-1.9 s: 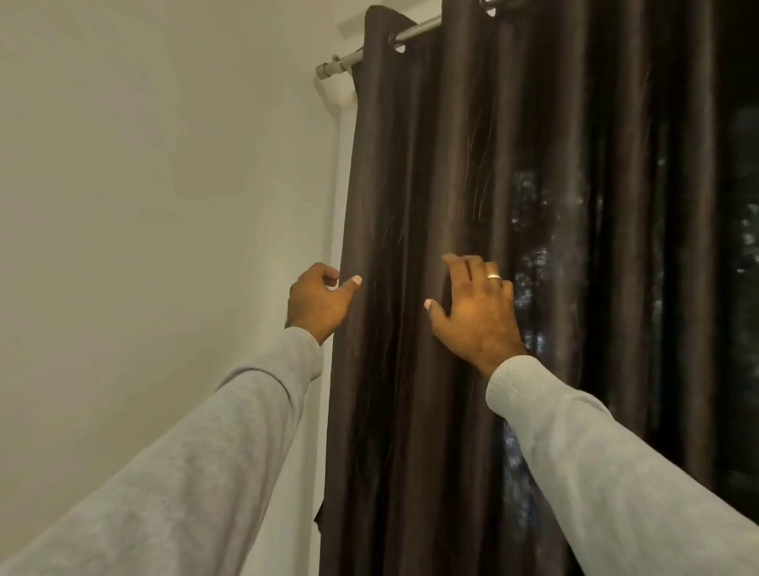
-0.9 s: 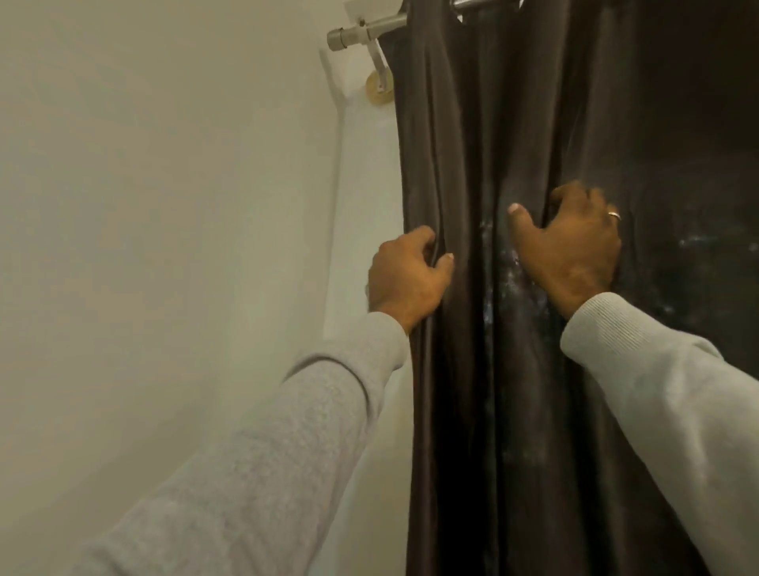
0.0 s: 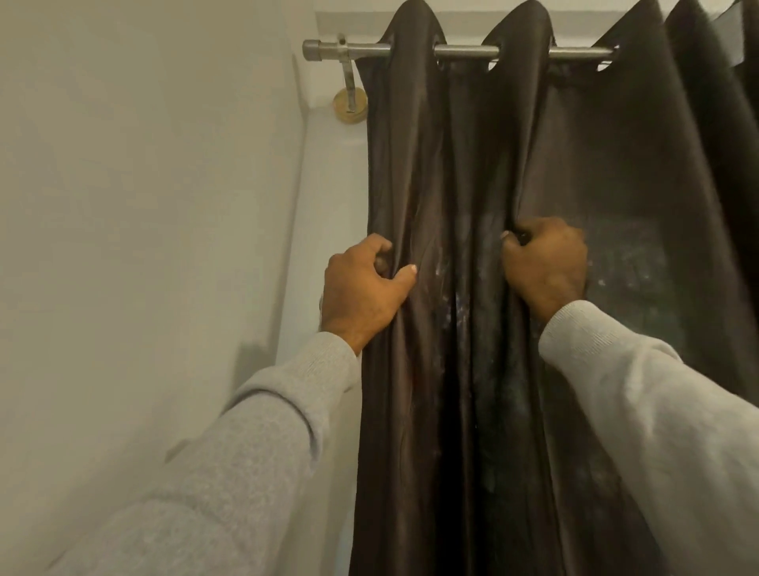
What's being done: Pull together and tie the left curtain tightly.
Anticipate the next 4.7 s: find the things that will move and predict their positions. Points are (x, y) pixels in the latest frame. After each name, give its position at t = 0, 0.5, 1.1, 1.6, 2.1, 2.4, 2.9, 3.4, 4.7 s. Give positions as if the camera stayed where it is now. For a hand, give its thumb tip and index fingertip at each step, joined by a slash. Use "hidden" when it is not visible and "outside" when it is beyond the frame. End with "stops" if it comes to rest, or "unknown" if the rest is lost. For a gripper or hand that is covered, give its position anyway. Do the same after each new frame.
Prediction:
dark brown curtain: (498, 333) (490, 327) (514, 316) (508, 315) (482, 314) (473, 318) (487, 319) (487, 319) (444, 368)
left hand: (416, 259)/(396, 254) (399, 276)/(387, 265) (430, 264)/(413, 239) (424, 267)/(425, 278) (402, 257)/(401, 271) (424, 268)/(410, 276) (440, 277)/(432, 284) (447, 285)/(431, 303) (446, 372)/(423, 341)
right hand: (508, 231)/(512, 240) (420, 219)/(422, 225) (530, 185)/(536, 171) (517, 192)/(521, 187) (456, 197)/(457, 199) (436, 191)/(444, 189) (488, 194)/(487, 192) (547, 196)/(557, 193) (469, 326)/(478, 311)

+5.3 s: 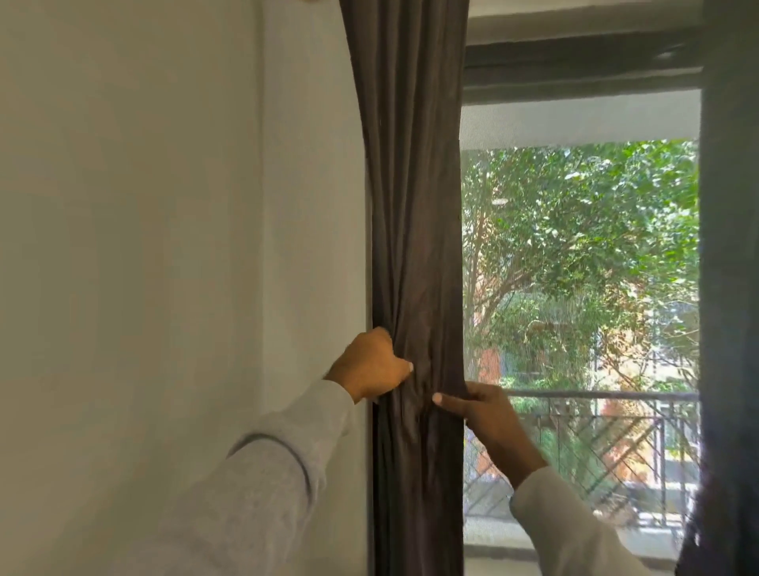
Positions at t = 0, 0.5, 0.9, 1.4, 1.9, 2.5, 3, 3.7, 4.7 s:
dark brown curtain: (417, 321) (419, 361) (424, 376) (431, 387) (411, 402) (440, 413) (435, 411) (438, 419) (410, 413)
left hand: (414, 363)/(393, 351) (438, 401)/(416, 408) (422, 458)/(413, 424) (467, 442)/(448, 457) (428, 481)/(407, 460) (477, 502)/(449, 476) (428, 551)/(427, 549) (424, 572)/(432, 545) (445, 509)/(439, 500)
right hand: (436, 400)/(436, 392) (434, 488)/(423, 479) (448, 491)/(435, 470) (451, 545)/(451, 504) (442, 572)/(456, 557) (442, 553)/(447, 557) (443, 543)/(449, 534) outside/(450, 558) (476, 557)/(472, 552)

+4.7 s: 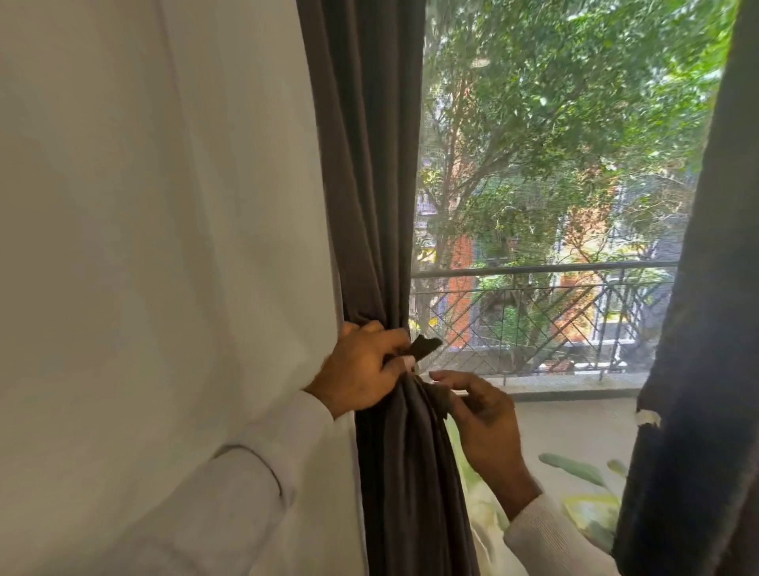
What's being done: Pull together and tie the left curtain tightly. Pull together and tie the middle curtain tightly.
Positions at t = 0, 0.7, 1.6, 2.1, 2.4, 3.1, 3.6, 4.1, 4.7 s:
dark brown curtain: (377, 273) (381, 276) (389, 285) (382, 291) (390, 299) (382, 313) (387, 307) outside outside
left hand: (413, 355)/(408, 349) (420, 375)/(421, 341) (415, 415)/(409, 395) (395, 399)/(393, 394) (376, 444)/(373, 434) (387, 428)/(382, 423) (445, 415)/(438, 420) (578, 270)/(571, 270) outside
right hand: (442, 390)/(438, 386) (431, 367)/(442, 372) (427, 377)/(421, 381) (425, 380)/(423, 387) (430, 383)/(435, 376) (429, 385)/(438, 385) (509, 400)/(523, 405) (649, 283)/(661, 288) outside

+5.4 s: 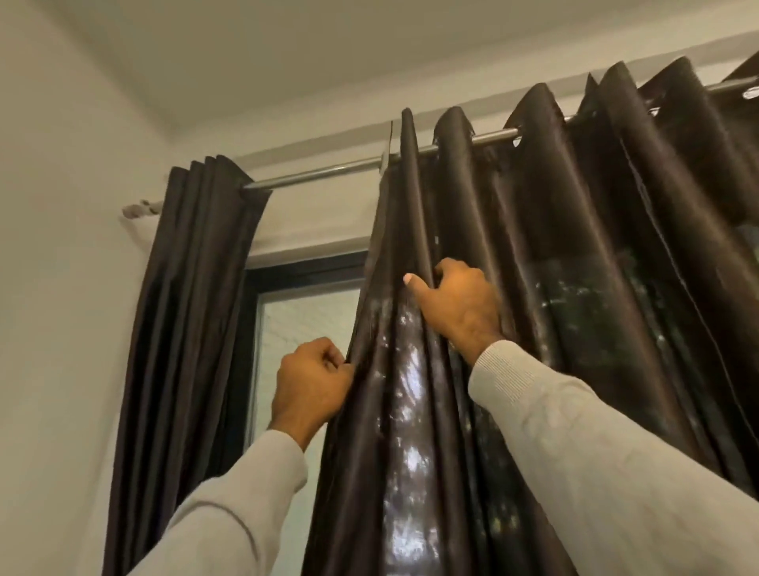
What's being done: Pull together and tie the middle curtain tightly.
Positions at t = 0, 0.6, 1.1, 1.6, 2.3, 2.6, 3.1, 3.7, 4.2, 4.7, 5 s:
dark brown curtain: (474, 380) (406, 354) (438, 358) (460, 339) (461, 345) (457, 346) (495, 347) (452, 361) (444, 367) (439, 356) (403, 364)
left hand: (348, 365)/(346, 372) (327, 375)/(320, 365) (401, 386)/(378, 390) (383, 396)/(391, 385) (412, 376)/(389, 396) (394, 358)/(380, 365) (403, 330)/(393, 341) (415, 318)/(406, 321) (428, 308)/(402, 325) (406, 330)/(398, 326) (404, 331)/(398, 332)
right hand: (411, 271)/(434, 283) (343, 267)/(347, 272) (363, 292)/(368, 304) (483, 258)/(498, 257) (388, 291)/(390, 297) (388, 291)/(395, 300) (503, 245)/(543, 212) (406, 269)/(407, 267) (412, 265)/(402, 268) (489, 259)/(507, 255) (399, 258)/(393, 265)

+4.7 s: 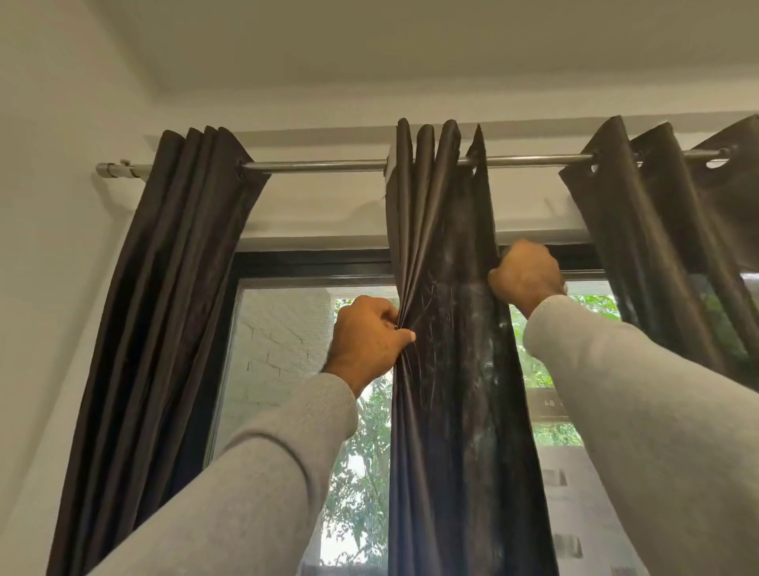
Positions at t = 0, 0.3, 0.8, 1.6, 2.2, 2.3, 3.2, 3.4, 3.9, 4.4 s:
dark brown curtain: (457, 362) (419, 367) (422, 384) (433, 437) (443, 561) outside outside outside outside outside
left hand: (410, 334)/(403, 329) (408, 335)/(404, 335) (429, 371)/(403, 349) (412, 421)/(395, 414) (416, 568)/(407, 565) outside outside outside outside outside
right hand: (492, 276)/(508, 274) (409, 263)/(403, 269) (431, 302)/(406, 290) (430, 395)/(433, 383) outside outside outside outside outside outside

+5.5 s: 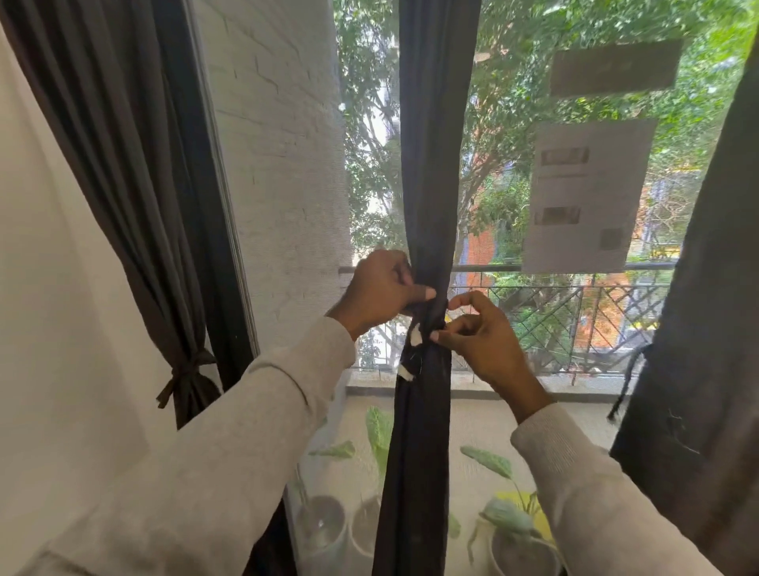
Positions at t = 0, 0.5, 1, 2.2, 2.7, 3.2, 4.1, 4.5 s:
dark brown curtain: (429, 267) (432, 264) (431, 260) (448, 265) (439, 272) (446, 278) (444, 268) (434, 269)
left hand: (425, 296)/(406, 288) (434, 309)/(437, 305) (445, 282)/(440, 273) (446, 286)/(461, 262) (435, 284)/(449, 268) (443, 323)/(435, 305) (449, 312)/(442, 298) (436, 297)/(431, 281)
right hand: (434, 336)/(449, 314) (449, 336)/(444, 315) (463, 324)/(457, 316) (459, 286)/(467, 282) (459, 286)/(467, 277) (459, 292)/(458, 290) (465, 284)/(466, 283) (457, 281)/(457, 281)

